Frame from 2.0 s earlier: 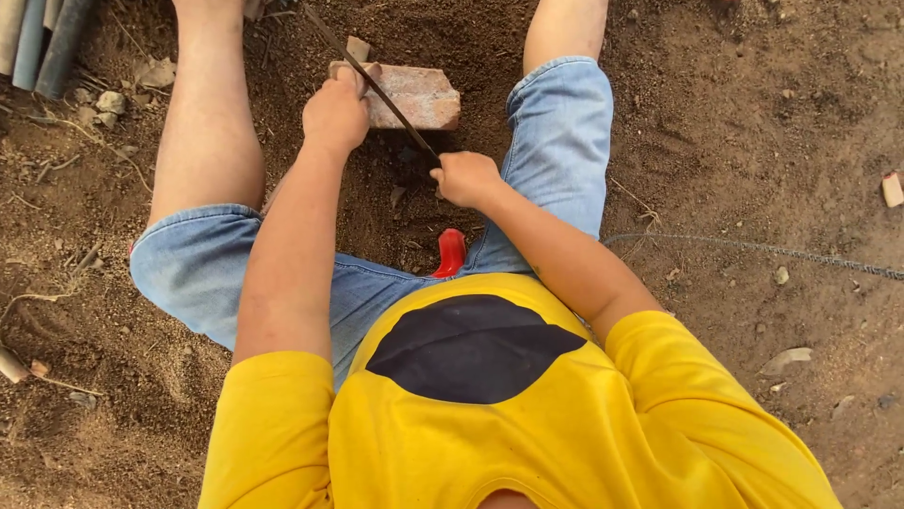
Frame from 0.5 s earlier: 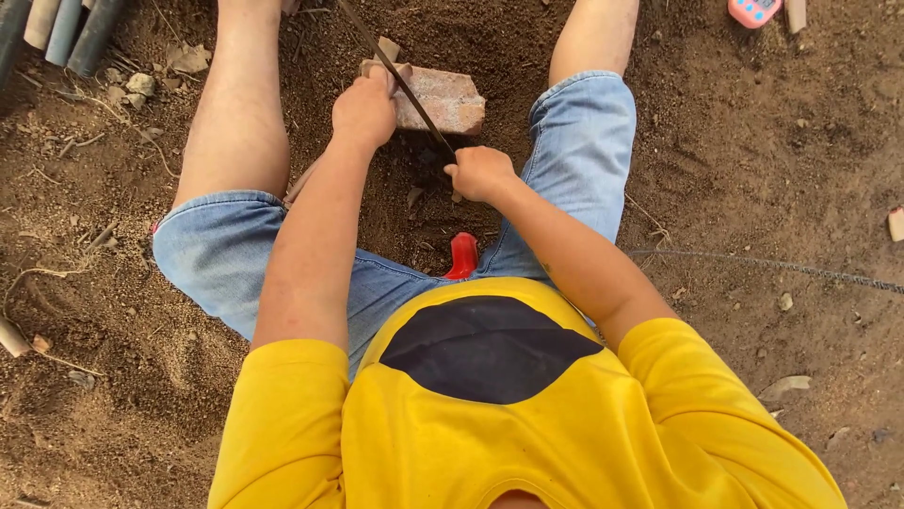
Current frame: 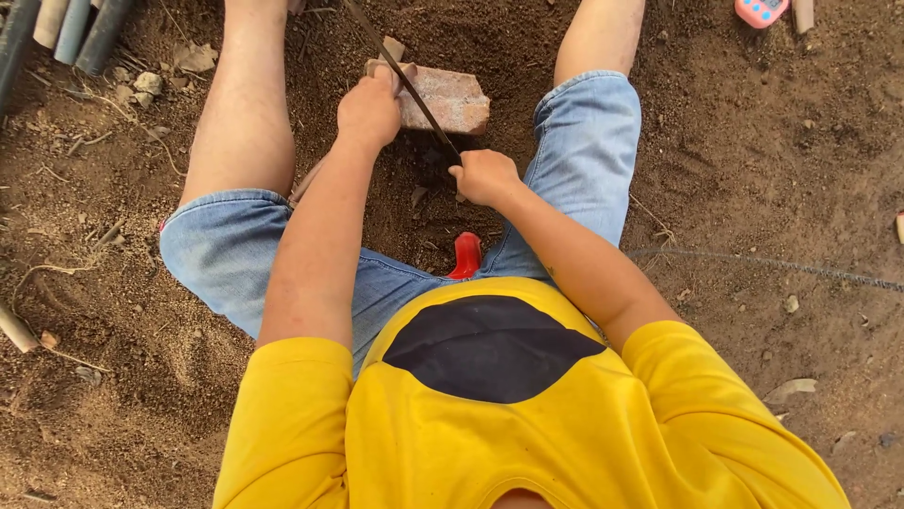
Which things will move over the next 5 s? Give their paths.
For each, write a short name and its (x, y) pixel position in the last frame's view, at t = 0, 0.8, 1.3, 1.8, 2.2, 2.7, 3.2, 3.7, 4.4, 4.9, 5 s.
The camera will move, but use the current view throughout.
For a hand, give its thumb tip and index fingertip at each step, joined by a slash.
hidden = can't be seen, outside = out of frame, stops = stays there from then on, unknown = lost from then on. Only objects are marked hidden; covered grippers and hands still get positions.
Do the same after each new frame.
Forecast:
dark hand saw blade: (411, 91) (427, 114) (424, 110) (422, 106) (426, 115) (428, 115) (427, 114) (426, 112) (412, 96) (418, 103) (425, 113)
right hand: (450, 167)/(467, 171) (464, 190)/(480, 191) (461, 182)/(476, 185) (456, 176)/(473, 180) (462, 190)/(483, 194) (461, 191)/(484, 195) (458, 192)/(484, 197) (459, 187)/(481, 191) (451, 172)/(467, 176) (457, 176)/(473, 182) (464, 186)/(479, 191)

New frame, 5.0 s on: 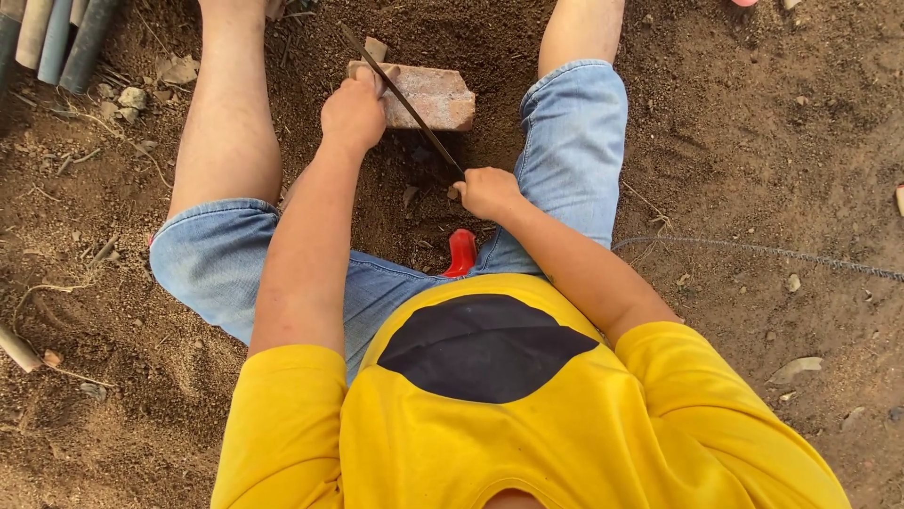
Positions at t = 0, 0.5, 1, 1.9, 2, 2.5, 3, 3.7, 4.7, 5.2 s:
dark hand saw blade: (412, 112) (412, 111) (412, 111) (411, 107) (413, 109) (414, 111) (409, 108) (397, 91) stops
right hand: (455, 182)/(471, 187) (454, 183)/(472, 185) (454, 180)/(471, 184) (454, 177)/(470, 182) (454, 179)/(470, 184) (453, 181)/(471, 188) (449, 176)/(465, 187) (442, 159)/(461, 172) (441, 162)/(453, 169) (439, 152)/(453, 160)

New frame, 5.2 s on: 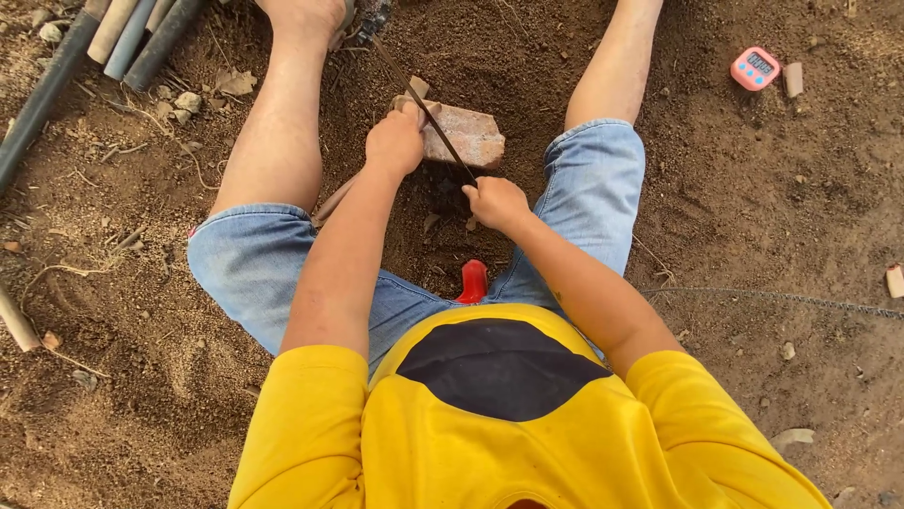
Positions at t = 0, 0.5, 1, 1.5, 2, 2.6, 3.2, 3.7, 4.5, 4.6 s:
dark hand saw blade: (436, 127) (439, 131) (435, 127) (441, 135) (442, 137) (445, 147) (441, 135) (439, 131) (445, 146) (444, 141)
right hand: (468, 183)/(478, 192) (471, 191)/(480, 192) (466, 191)/(474, 189) (475, 195)/(483, 189) (471, 199)/(479, 194) (478, 211)/(486, 207) (475, 194)/(482, 191) (475, 189)/(481, 189) (478, 209)/(486, 210) (475, 205)/(485, 204)

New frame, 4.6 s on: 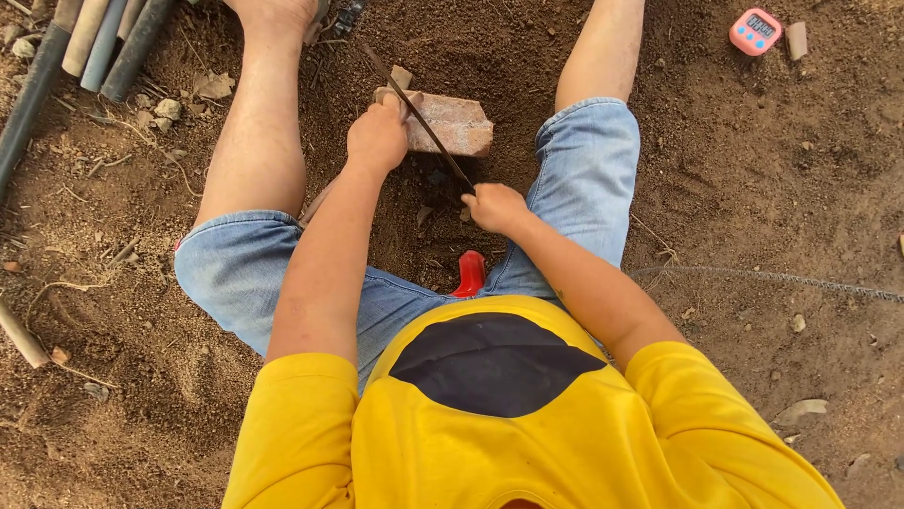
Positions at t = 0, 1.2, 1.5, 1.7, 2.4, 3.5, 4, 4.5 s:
left hand: (407, 124)/(389, 114) (409, 120)/(395, 120) (411, 120)/(393, 113) (410, 127)/(393, 116) (412, 129)/(395, 120) outside outside outside
right hand: (466, 197)/(477, 194) (677, 45)/(692, 35) (721, 67)/(766, 45) (725, 72)/(769, 44) (688, 47)/(730, 23) unknown

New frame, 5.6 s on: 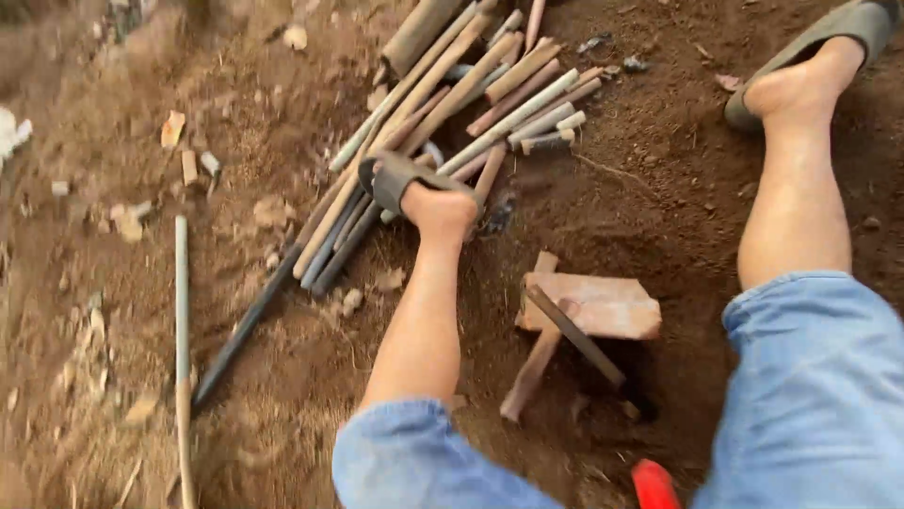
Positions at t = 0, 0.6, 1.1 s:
left hand: (378, 158)/(415, 168) (373, 179)/(412, 172) (373, 181)/(416, 183)
right hand: (848, 30)/(796, 51) (789, 61)/(752, 70) (775, 66)/(733, 82)

